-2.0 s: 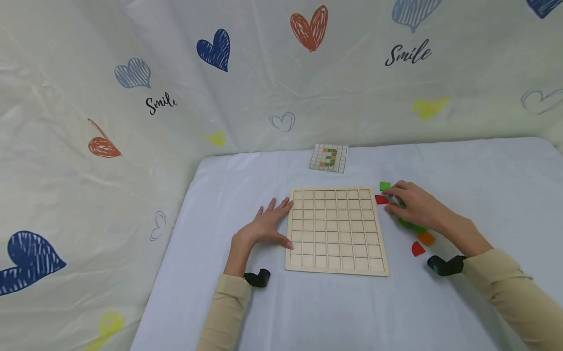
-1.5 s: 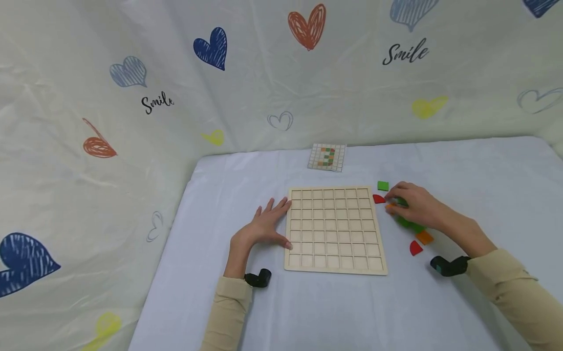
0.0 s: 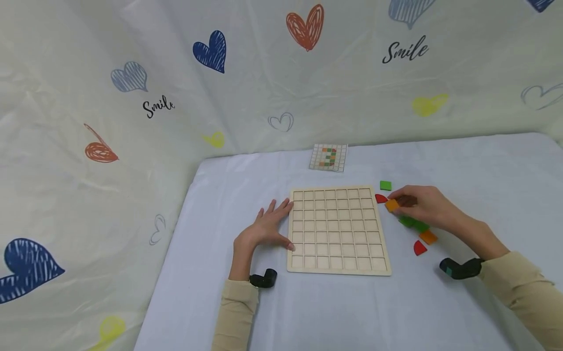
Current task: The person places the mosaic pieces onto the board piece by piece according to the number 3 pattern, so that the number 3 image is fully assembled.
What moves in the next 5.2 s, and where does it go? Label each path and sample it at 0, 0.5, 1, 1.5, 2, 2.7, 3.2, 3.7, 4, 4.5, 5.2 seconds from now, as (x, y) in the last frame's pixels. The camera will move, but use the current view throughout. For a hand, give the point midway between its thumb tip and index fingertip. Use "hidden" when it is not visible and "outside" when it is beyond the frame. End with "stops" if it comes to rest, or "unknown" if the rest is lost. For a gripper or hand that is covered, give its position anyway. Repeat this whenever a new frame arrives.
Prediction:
orange square tile: (392, 206) (382, 202) (367, 199) (354, 198) (340, 196) (322, 202) stops
right hand: (400, 208) (391, 205) (376, 201) (362, 200) (347, 198) (329, 203) (327, 204) (327, 205) (328, 205) (341, 202) (367, 201)

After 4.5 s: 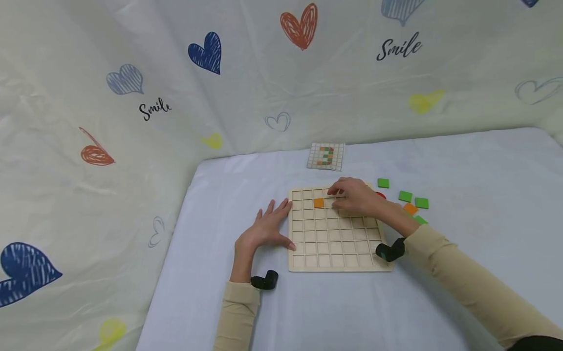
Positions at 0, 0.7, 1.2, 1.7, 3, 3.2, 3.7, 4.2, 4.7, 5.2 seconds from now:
green square tile: (383, 182) (383, 182) (383, 182) (383, 182) (383, 184) (383, 184) (377, 182) (368, 184) (358, 190) (349, 195)
right hand: (339, 201) (365, 199) (382, 199) (390, 192) (391, 180) (391, 181) (388, 182) (379, 186) (369, 191) (359, 196)

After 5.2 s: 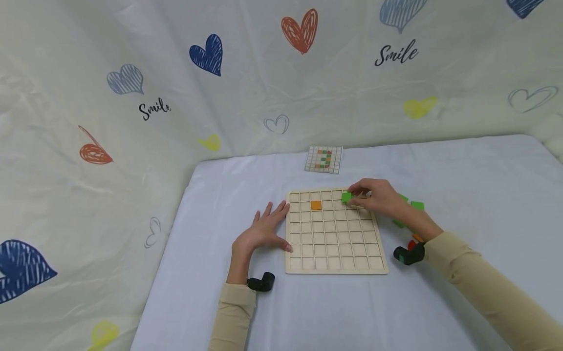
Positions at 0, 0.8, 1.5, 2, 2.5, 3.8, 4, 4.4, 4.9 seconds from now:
green square tile: (347, 197) (332, 202) (328, 204) stops
right hand: (357, 199) (341, 203) (337, 205) (337, 207) (340, 205) (378, 202) (381, 202) stops

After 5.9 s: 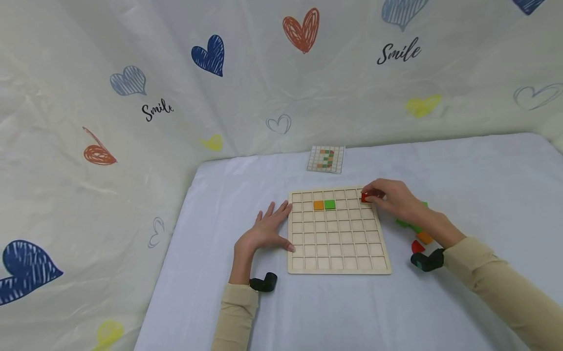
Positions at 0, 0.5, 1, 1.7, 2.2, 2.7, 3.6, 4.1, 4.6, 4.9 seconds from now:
red quarter-circle tile: (365, 197) (349, 200) (339, 203) stops
right hand: (374, 197) (358, 199) (347, 202) (347, 203) (348, 203) (362, 202) (405, 200) stops

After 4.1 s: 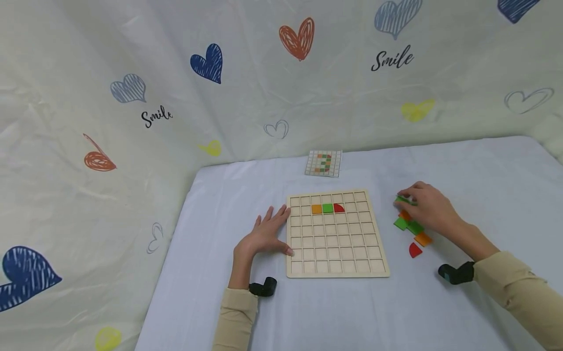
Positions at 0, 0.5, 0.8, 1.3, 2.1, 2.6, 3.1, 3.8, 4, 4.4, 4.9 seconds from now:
green square tile: (401, 201) (400, 201) (397, 201) (394, 203) (388, 199) (381, 203) (371, 207) (359, 212) (354, 215) (344, 217) (340, 217)
right hand: (406, 202) (406, 203) (403, 203) (402, 202) (400, 201) (393, 205) (381, 209) (369, 215) (364, 217) (354, 218) (349, 218)

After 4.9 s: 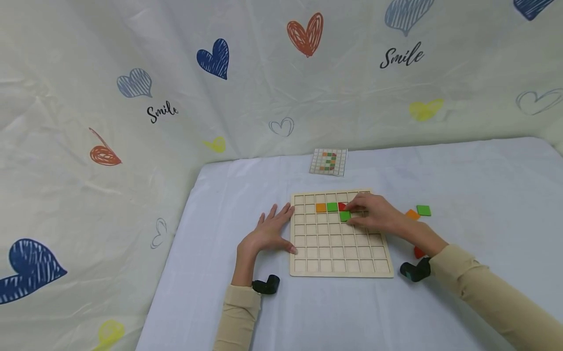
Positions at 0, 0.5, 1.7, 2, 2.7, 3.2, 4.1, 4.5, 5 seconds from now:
orange square tile: (412, 214) (412, 214) (412, 214) (412, 214) (412, 214) (413, 216) (413, 215) (406, 212) (397, 211)
right hand: (355, 218) (350, 219) (380, 216) (395, 216) (414, 218) (419, 219) (418, 210) (415, 209) (407, 212)

